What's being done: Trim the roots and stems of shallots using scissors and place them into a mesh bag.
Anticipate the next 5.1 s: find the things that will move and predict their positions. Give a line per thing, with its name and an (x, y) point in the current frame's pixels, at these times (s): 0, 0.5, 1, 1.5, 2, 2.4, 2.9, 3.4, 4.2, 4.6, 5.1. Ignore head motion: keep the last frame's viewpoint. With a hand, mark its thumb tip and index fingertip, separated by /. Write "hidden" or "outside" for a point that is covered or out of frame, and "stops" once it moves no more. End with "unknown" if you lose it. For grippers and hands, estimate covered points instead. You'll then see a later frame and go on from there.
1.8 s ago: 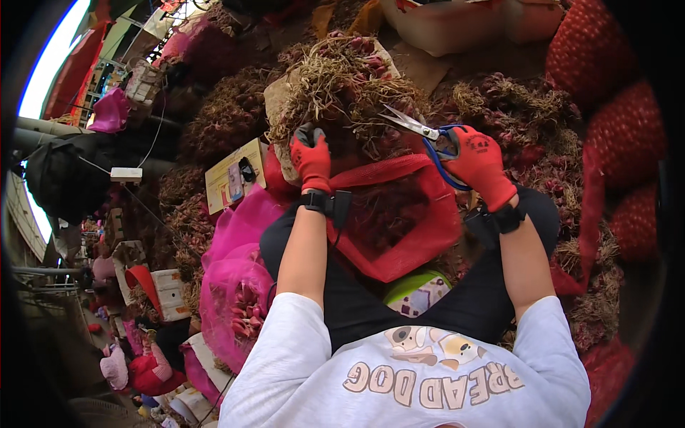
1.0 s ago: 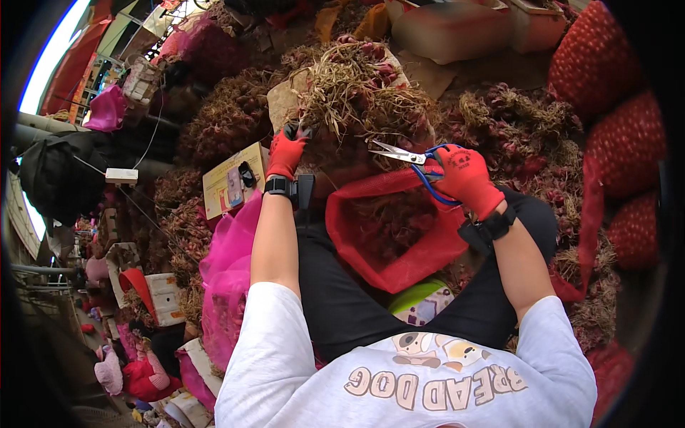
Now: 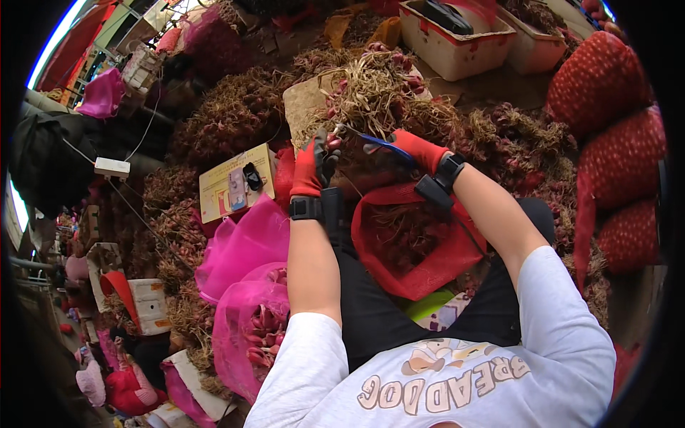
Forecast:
blue-handled scissors: (369, 139) (446, 174) (446, 207) (441, 211) (445, 212) (440, 215) (448, 216) (452, 208) (459, 247) (455, 251) (453, 253)
small cluster of red shallots: (333, 140) (422, 200) (431, 234) (427, 235) (419, 229) (429, 232) (425, 228) (434, 232) (420, 227) (429, 237) (422, 235)
left hand: (324, 137)/(330, 133) (411, 206)/(416, 195) (433, 243)/(431, 225) (424, 237)/(428, 225) (408, 223)/(421, 220) (424, 231)/(428, 222) (422, 237)/(424, 218) (429, 234)/(431, 223) (408, 213)/(419, 231) (424, 229)/(431, 242) (411, 221)/(420, 233)
right hand: (372, 151)/(380, 159) (441, 204)/(435, 200) (445, 229)/(439, 223) (439, 231)/(435, 225) (440, 233)/(436, 229) (435, 235)/(433, 224) (439, 228)/(437, 223) (444, 225)/(438, 219) (462, 266)/(469, 249) (452, 268)/(465, 249) (448, 269)/(459, 262)

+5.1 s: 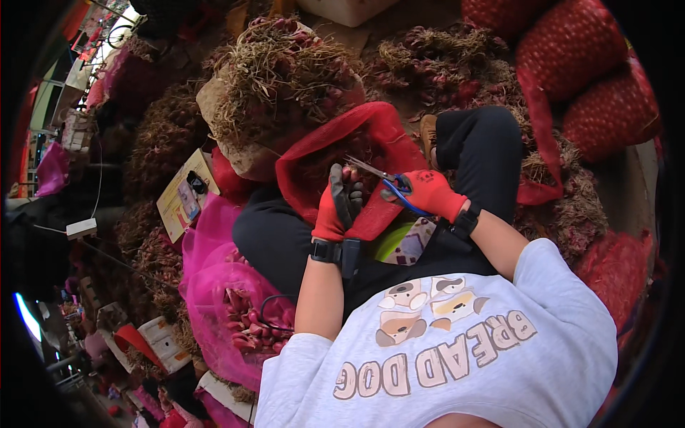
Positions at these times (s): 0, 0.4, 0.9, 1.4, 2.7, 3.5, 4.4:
blue-handled scissors: (390, 180) (391, 179) (394, 173) (393, 177) (363, 142) (345, 157) (384, 138)
left hand: (333, 164)/(347, 172) (345, 171)/(347, 158) (338, 170)/(337, 154) (339, 170)/(337, 153) (353, 175)/(361, 176) (344, 180)/(349, 169) (357, 179)/(364, 163)
right hand: (389, 197)/(401, 188) (394, 196)/(406, 183) (394, 193)/(405, 173) (397, 192)/(407, 185) (360, 165)/(360, 169) (355, 174)/(358, 165) (378, 159)/(368, 162)

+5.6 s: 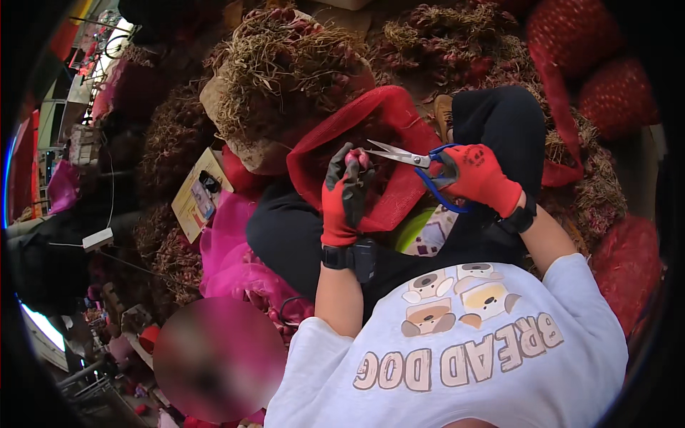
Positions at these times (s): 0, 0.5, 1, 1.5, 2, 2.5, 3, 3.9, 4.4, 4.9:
blue-handled scissors: (422, 162) (427, 163) (428, 174) (426, 168) (427, 171) (403, 146) (399, 127) (413, 168) (412, 165) (421, 161)
small cluster of red shallots: (358, 158) (369, 163) (370, 166) (368, 164) (372, 167) (383, 168) (384, 166) (361, 166) (358, 155) (312, 236)
left hand: (350, 163)/(351, 145) (365, 162)/(367, 148) (363, 163)/(367, 150) (362, 162)/(365, 149) (367, 164)/(369, 151) (380, 175)/(382, 158) (385, 176)/(382, 153) (355, 164)/(355, 146) (352, 161)/(346, 142) (314, 239)/(303, 217)
right hand: (434, 180)/(444, 161) (449, 181)/(454, 162) (442, 193)/(444, 179) (441, 186)/(444, 169) (447, 189)/(444, 171) (413, 174)/(411, 152) (405, 148)/(400, 132) (425, 185)/(431, 166) (418, 184)/(431, 173) (424, 178)/(434, 161)

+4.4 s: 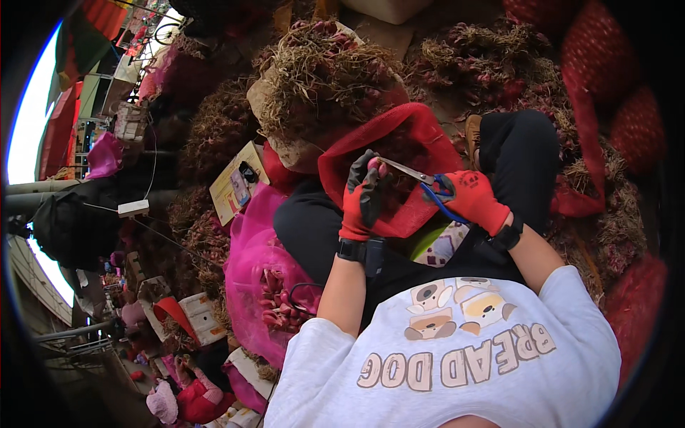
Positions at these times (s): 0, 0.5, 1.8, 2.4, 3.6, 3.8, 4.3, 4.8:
blue-handled scissors: (426, 180) (437, 177) (428, 114) (431, 106) (421, 89) (411, 94) (382, 95) (368, 101)
small cluster of red shallots: (378, 166) (325, 231) hidden hidden hidden hidden hidden hidden
shallot cluster with long roots: hidden hidden hidden hidden hidden (314, 87) (329, 96) (324, 110)
left hand: (372, 171)/(369, 153) (326, 234)/(320, 214) (371, 103)/(361, 101) (348, 112)/(340, 96) (299, 64)/(304, 61) (308, 97)/(312, 91) (322, 107)/(330, 100) (334, 115)/(333, 108)
right hand: (429, 198)/(444, 189) (437, 193)/(450, 179) (441, 131)/(453, 117) (439, 127)/(451, 111) (424, 106)/(441, 95) (416, 110)/(433, 99) (390, 98)/(393, 118) (377, 105)/(374, 112)

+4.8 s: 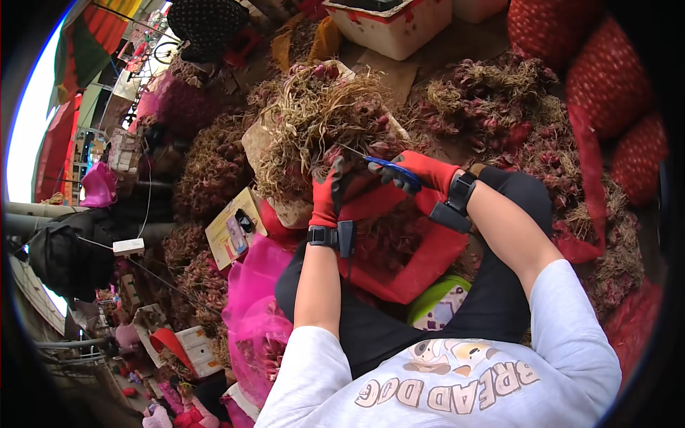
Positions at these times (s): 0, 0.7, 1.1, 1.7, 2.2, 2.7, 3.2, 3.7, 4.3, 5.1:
blue-handled scissors: (375, 160) (374, 158) (393, 165) (379, 164) (377, 196) (416, 205) (414, 211) (423, 157) (369, 172) (398, 218)
shallot cluster with long roots: (326, 164) (333, 168) (325, 163) (331, 169) (375, 216) (396, 233) (384, 234) (389, 220) (364, 223) (394, 242)
left hand: (337, 170)/(336, 161) (338, 175)/(332, 164) (330, 176)/(316, 169) (317, 173)/(324, 164) (383, 232)/(371, 207) (397, 241)/(402, 231) (378, 226)/(388, 224) (385, 222)/(386, 214) (357, 226)/(368, 215) (392, 245)/(396, 233)
right hand: (384, 167)/(380, 173) (378, 165)/(396, 172) (399, 175)/(399, 186) (376, 174)/(390, 183) (383, 221)/(384, 212) (410, 233)/(404, 223) (402, 234)/(400, 220) (409, 178)/(405, 165) (368, 190)/(368, 176) (407, 238)/(401, 229)

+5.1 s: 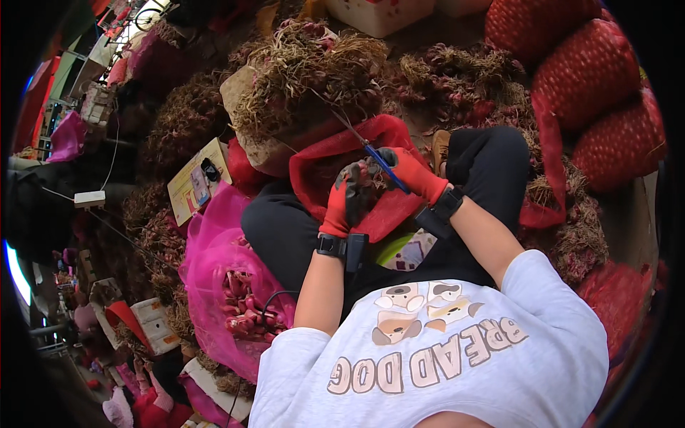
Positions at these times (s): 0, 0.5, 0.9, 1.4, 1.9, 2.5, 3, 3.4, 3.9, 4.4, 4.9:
blue-handled scissors: (370, 151) (402, 163) (391, 180) (391, 180) (392, 184) (390, 187) (395, 184) (395, 182) (401, 184) stops
shallot cluster with long roots: (365, 173) (346, 156) (353, 159) (359, 159) (358, 164) (360, 166) (346, 166) (348, 169) (352, 177) (354, 177) (365, 180)
left hand: (364, 174)/(368, 165) (342, 162)/(332, 148) (363, 169)/(344, 147) (367, 178)/(350, 148) (362, 177)/(355, 154) (361, 177)/(354, 157) (330, 163)/(344, 156) (332, 161)/(349, 162) (336, 163)/(354, 168) (338, 162)/(356, 170) (357, 169)/(366, 170)
right hand: (379, 170)/(372, 163) (399, 181)/(406, 173) (388, 201)/(401, 184) (390, 196)/(401, 188) (391, 198)/(402, 201) (386, 199)/(396, 200) (392, 198)/(398, 196) (396, 199)/(409, 181) (413, 202)/(417, 184) (398, 201)/(412, 195) (405, 201)/(415, 191)

